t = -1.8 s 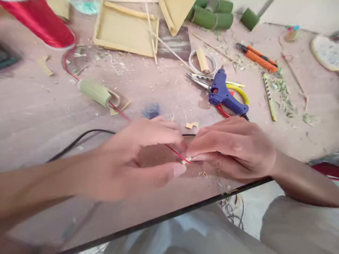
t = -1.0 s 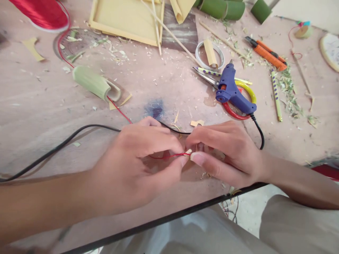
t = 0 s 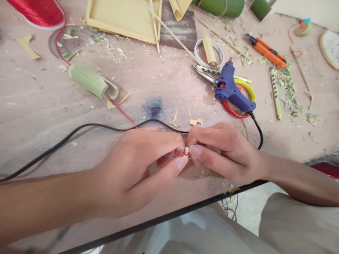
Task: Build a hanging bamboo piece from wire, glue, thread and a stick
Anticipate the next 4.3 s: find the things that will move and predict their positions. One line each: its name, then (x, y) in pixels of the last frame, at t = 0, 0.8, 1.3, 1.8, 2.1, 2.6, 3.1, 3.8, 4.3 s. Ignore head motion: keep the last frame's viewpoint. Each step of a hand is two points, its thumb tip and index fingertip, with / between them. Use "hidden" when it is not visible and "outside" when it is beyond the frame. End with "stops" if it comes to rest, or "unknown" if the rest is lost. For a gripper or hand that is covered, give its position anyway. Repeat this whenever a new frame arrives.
small bamboo peg: (186, 152) (186, 152) (185, 152) (185, 151) (183, 150) (182, 146) (187, 148) (185, 152) (186, 145)
red thread: (177, 155) (130, 120) (131, 119) (131, 121) (131, 120) (127, 113) (181, 146) (130, 109) (128, 109)
left hand: (179, 153)/(172, 172) (180, 150)/(182, 174) unknown
right hand: (190, 157)/(199, 165) (191, 158)/(192, 167) (188, 158)/(188, 166) (189, 155)/(190, 166) (188, 153)/(191, 166) (187, 163)/(183, 142) (186, 153)/(187, 148) (186, 154)/(188, 156) (184, 154)/(190, 153)

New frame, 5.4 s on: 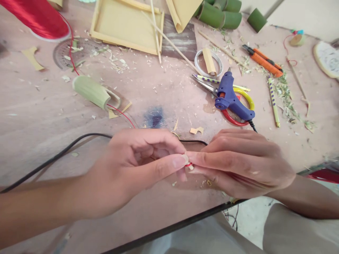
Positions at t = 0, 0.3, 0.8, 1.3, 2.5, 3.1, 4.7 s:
small bamboo peg: (191, 167) (190, 168) (189, 166) (190, 167) (195, 169) (193, 162) (174, 128)
red thread: (126, 117) (127, 118) (126, 122) (126, 123) (184, 175) (181, 170) (164, 152)
blue hot glue gun: (229, 97) (229, 97) (229, 97) (229, 97) (229, 97) (229, 97) (249, 106)
left hand: (190, 160)/(191, 169) (192, 160)/(189, 171) (195, 164)/(191, 177) (198, 163)/(189, 176) (197, 164)/(192, 171) (189, 161)/(183, 166) (172, 125)/(168, 133)
right hand: (196, 169)/(191, 167) (195, 172)/(192, 165) (205, 178)/(191, 171) (206, 179)/(191, 176) (204, 171)/(199, 168) (199, 161)/(201, 147) (228, 119)/(233, 119)

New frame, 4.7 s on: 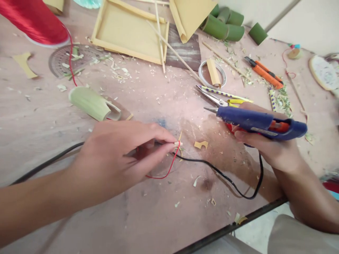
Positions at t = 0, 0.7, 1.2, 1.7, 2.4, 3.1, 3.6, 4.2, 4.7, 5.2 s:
small bamboo peg: (179, 144) (181, 153) (183, 161) (184, 162) (184, 163) (183, 163) (186, 175) (183, 162) (170, 147) (174, 150)
red thread: (168, 173) (169, 179) (170, 183) (171, 183) (172, 183) (172, 183) (174, 191) (165, 185) (152, 179) (157, 181)
blue hot glue gun: (257, 122) (256, 154) (251, 160) (250, 161) (250, 161) (250, 161) (250, 147) (215, 129) stops
right hand: (233, 133)/(239, 134) (224, 160)/(238, 162) (216, 170)/(234, 170) (216, 173)/(234, 171) (215, 171)/(233, 172) (218, 170)/(237, 170) (225, 157)/(232, 154) (247, 148)/(232, 125) (205, 127)/(206, 118) (217, 147)/(230, 138)

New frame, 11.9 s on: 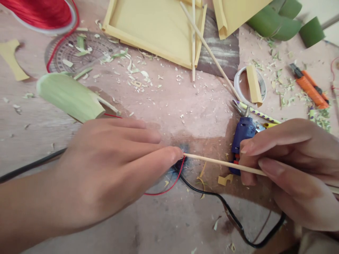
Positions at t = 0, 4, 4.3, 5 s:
small bamboo peg: (183, 155) (183, 156) (183, 152) (188, 147)
red thread: (172, 186) (176, 187) (174, 180) (173, 173)
thin wooden skewer: (249, 169) hidden hidden (287, 56)
left hand: (172, 157)/(159, 172) (174, 154)/(166, 153) (175, 150)/(170, 152) (183, 148)/(177, 146)

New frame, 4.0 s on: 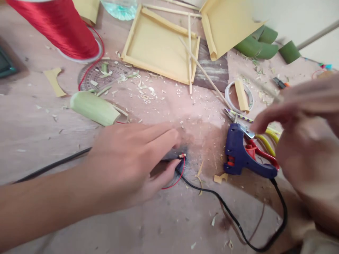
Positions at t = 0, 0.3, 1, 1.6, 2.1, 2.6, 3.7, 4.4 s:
small bamboo peg: (182, 156) (182, 154) (186, 150) (190, 149) (217, 209) (214, 211) (214, 216) hidden
red thread: (176, 182) (175, 179) (174, 174) (179, 174) (203, 226) (202, 228) (204, 227) (208, 236)
left hand: (175, 155)/(168, 154) (175, 152)/(171, 153) (182, 150)/(177, 149) (182, 149)/(184, 151) (199, 200)/(211, 213) (197, 204)/(208, 214) (201, 214)/(199, 214) (196, 245)/(208, 236)

